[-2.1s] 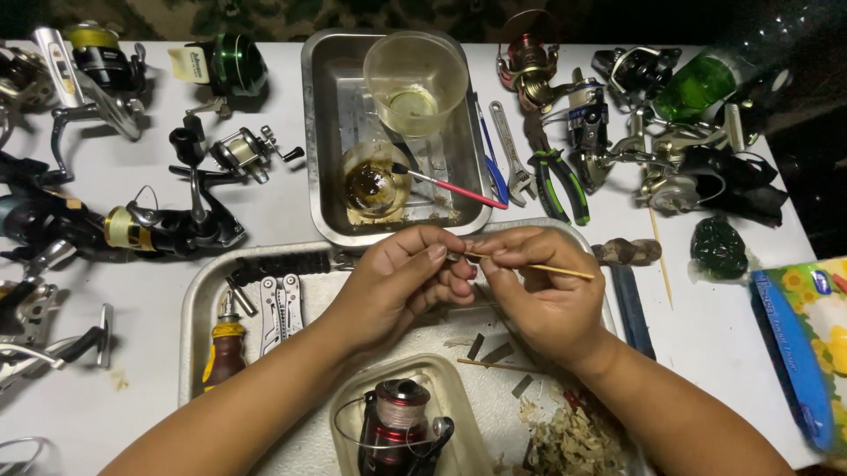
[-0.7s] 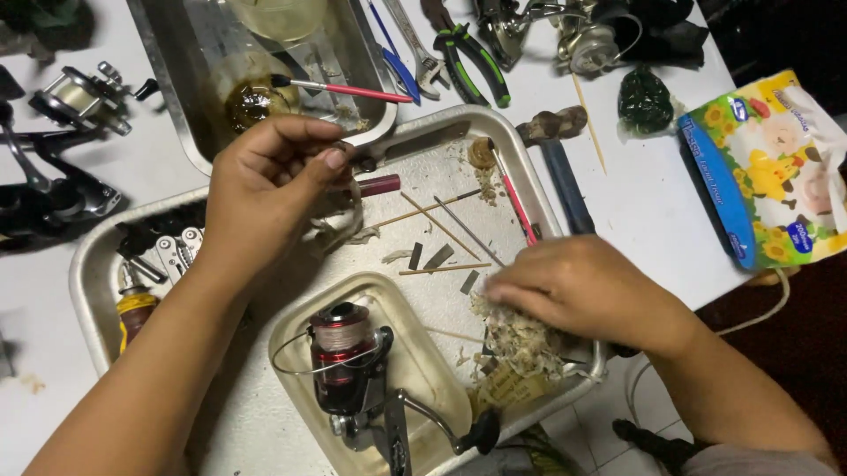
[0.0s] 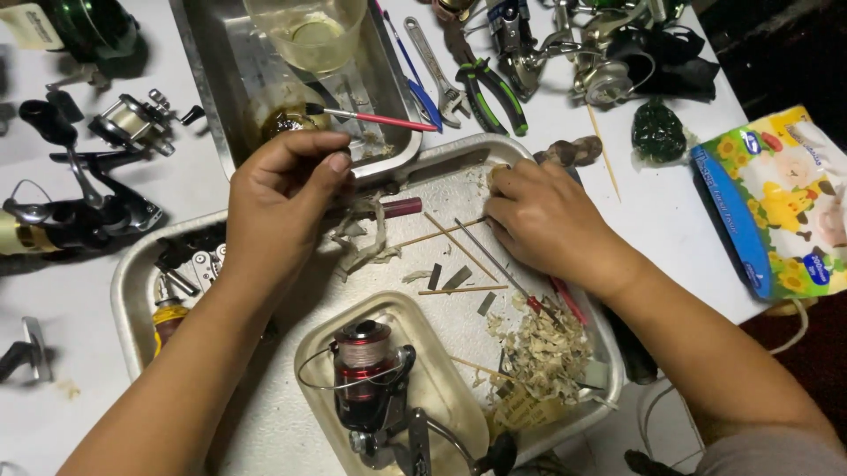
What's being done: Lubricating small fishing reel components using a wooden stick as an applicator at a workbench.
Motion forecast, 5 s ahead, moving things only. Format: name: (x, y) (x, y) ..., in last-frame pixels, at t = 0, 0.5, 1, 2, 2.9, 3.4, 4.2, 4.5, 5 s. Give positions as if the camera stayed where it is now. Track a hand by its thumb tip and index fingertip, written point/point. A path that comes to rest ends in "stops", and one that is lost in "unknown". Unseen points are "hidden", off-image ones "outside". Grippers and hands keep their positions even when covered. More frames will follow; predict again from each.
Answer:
small metal reel part: (348, 148) (352, 153) (359, 161) (381, 179) (387, 184) (393, 192) stops
thin wooden applicator stick: (439, 233) (458, 219) (486, 166) (437, 182) (433, 183) (433, 191) (439, 194) stops
left hand: (343, 158)/(343, 144) (351, 160)/(352, 140) (359, 172)/(353, 146) (381, 183)/(381, 163) (389, 198)/(380, 174) (394, 211)/(386, 187) stops
right hand: (498, 219)/(497, 216) (507, 199)/(503, 198) (485, 115)/(466, 69) (396, 181)/(385, 172) (401, 182)/(385, 172) (408, 191)/(396, 184) (407, 193)/(398, 185) (407, 189)/(399, 183) (414, 195)/(408, 187)

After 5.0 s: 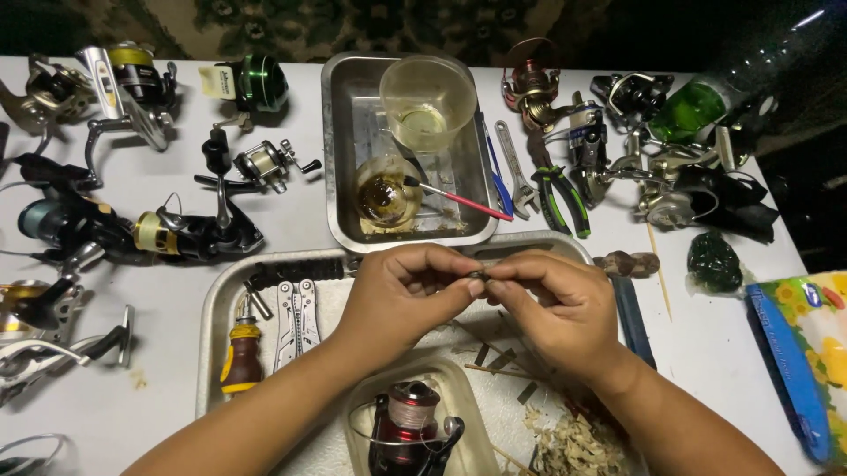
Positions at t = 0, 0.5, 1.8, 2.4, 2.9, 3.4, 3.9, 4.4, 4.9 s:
thin wooden applicator stick: (527, 284) (541, 271) (527, 279) (526, 283) (525, 288) (529, 282) (532, 276) (536, 269) (545, 262)
left hand: (479, 287)/(476, 265) (475, 288)/(473, 262) (473, 285)/(467, 265) (474, 285)/(466, 265) (476, 288)/(471, 272) (475, 294)/(469, 276) (476, 295)/(473, 276) (476, 301)/(472, 281) (477, 303)/(469, 283)
right hand: (495, 280)/(492, 272) (510, 265)/(506, 263) (497, 267)/(489, 265) (489, 273)/(482, 266) (487, 275)/(479, 274) (486, 276)/(478, 280) (488, 277)/(480, 285) stops

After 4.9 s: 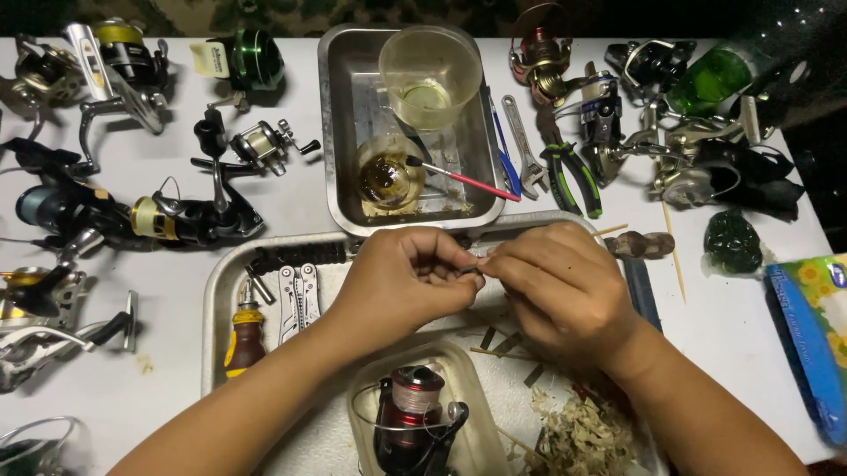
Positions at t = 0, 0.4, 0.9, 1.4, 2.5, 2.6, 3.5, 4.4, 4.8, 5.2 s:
small metal reel part: (476, 270) (475, 268) (476, 262) (477, 257) (477, 247) (476, 246) (469, 241) (471, 250) stops
thin wooden applicator stick: (553, 245) (553, 251) (550, 251) hidden (534, 267) (534, 269) (539, 250) (539, 256) (536, 256) (533, 267)
left hand: (482, 287)/(474, 267) (479, 285)/(472, 264) (476, 279)/(470, 260) (478, 275)/(470, 255) (478, 262)/(471, 243) (476, 261)/(470, 241) (466, 257)/(463, 235) (470, 264)/(469, 243) (472, 270)/(468, 246) (469, 272)/(466, 252)
right hand: (498, 262)/(486, 272) (500, 258)/(484, 270) (497, 261)/(488, 271) (497, 262)/(491, 267) (498, 260)/(497, 249) (497, 260)/(494, 250) (507, 250)/(492, 233) (497, 254)/(483, 232) (495, 252)/(486, 235) (488, 253)/(484, 246)

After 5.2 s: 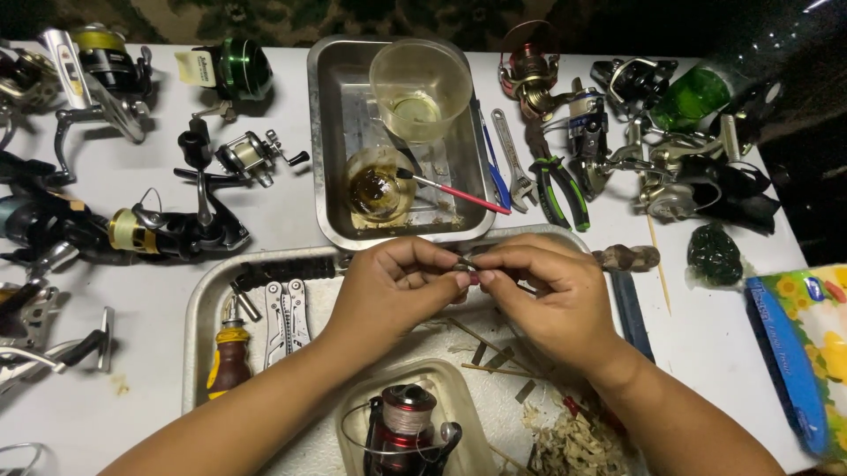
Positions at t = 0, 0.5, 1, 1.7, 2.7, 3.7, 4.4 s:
small metal reel part: (462, 267) (464, 267) (464, 271) (468, 283) (466, 285) (461, 272) (459, 277)
thin wooden applicator stick: (524, 283) (523, 282) (520, 289) (521, 288) (521, 269) (509, 289) (506, 287)
left hand: (460, 287)/(456, 266) (460, 285)/(456, 266) (464, 291)/(457, 274) (472, 299)/(467, 279) (470, 302)/(466, 281) (462, 287)/(454, 270) (464, 294)/(458, 275)
right hand: (480, 269)/(476, 261) (481, 269)/(472, 264) (475, 268)/(464, 268) (487, 279)/(476, 282) (479, 281)/(491, 285) (485, 278)/(506, 296) (489, 278)/(512, 300)

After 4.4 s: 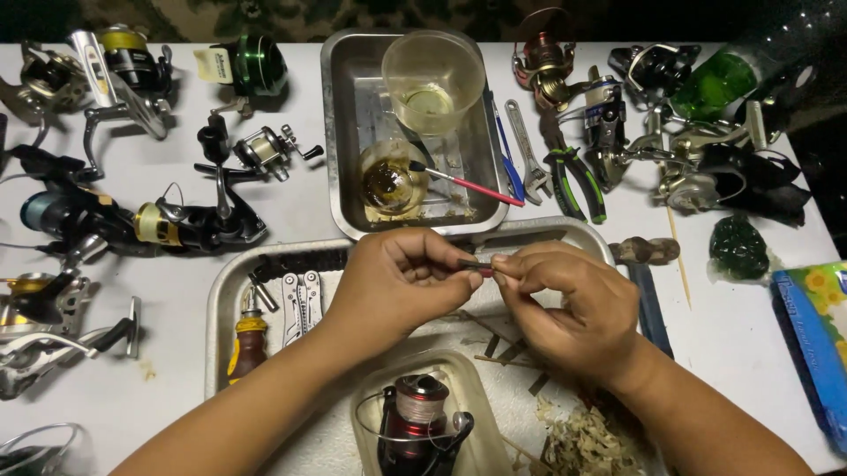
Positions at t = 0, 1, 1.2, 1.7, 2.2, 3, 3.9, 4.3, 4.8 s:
small metal reel part: (470, 268) (470, 274) (469, 276) (474, 264) (475, 263) (467, 246) (462, 243) (468, 253) (462, 247)
thin wooden applicator stick: (516, 278) (509, 274) (505, 276) (513, 279) (509, 276) (537, 265) (517, 265) (510, 269) (513, 275)
left hand: (475, 285)/(468, 266) (476, 293)/(472, 272) (474, 293)/(470, 272) (473, 283)/(471, 259) (474, 278)/(473, 261) (470, 265)/(467, 242) (468, 260)/(464, 247) (477, 270)/(477, 252) (470, 259)/(468, 247)
right hand: (499, 269)/(523, 291) (491, 269)/(512, 289) (479, 276)/(497, 291) (486, 269)/(505, 283) (489, 270)/(512, 293) (505, 251)/(536, 251) (487, 247)/(500, 257) (478, 253)/(493, 264) (486, 258)/(504, 279)

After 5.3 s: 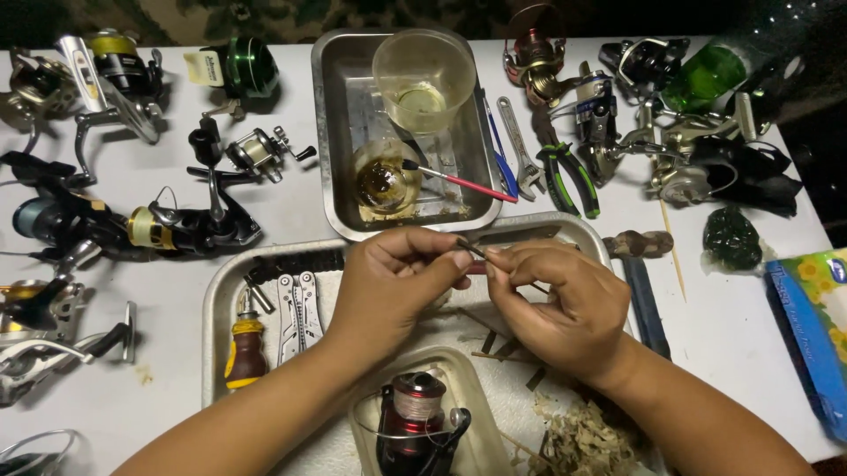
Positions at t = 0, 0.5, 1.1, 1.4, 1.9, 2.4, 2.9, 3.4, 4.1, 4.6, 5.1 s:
small metal reel part: (461, 247) (468, 260) (473, 272) (468, 267) (470, 268) (474, 267) (467, 256) (460, 236) (464, 245) stops
thin wooden applicator stick: (521, 278) (515, 271) (517, 274) (516, 270) (512, 269) (508, 271) (508, 273) (536, 269) (508, 264) (514, 256) (513, 259)
left hand: (468, 260)/(461, 245) (466, 275)/(463, 261) (472, 291)/(473, 266) (470, 288)/(468, 264) (470, 288)/(471, 266) (479, 281)/(477, 260) (473, 272)/(471, 256) (460, 252)/(460, 232) (472, 259)/(472, 246) stops
right hand: (490, 260)/(513, 281) (493, 264)/(516, 284) (492, 275)/(512, 289) (492, 272)/(512, 283) (484, 274)/(497, 276) (478, 268)/(495, 281) (486, 266)/(507, 283) (509, 253)/(536, 270) (478, 255)/(495, 272) (485, 252)/(501, 270) (477, 251)/(500, 269)

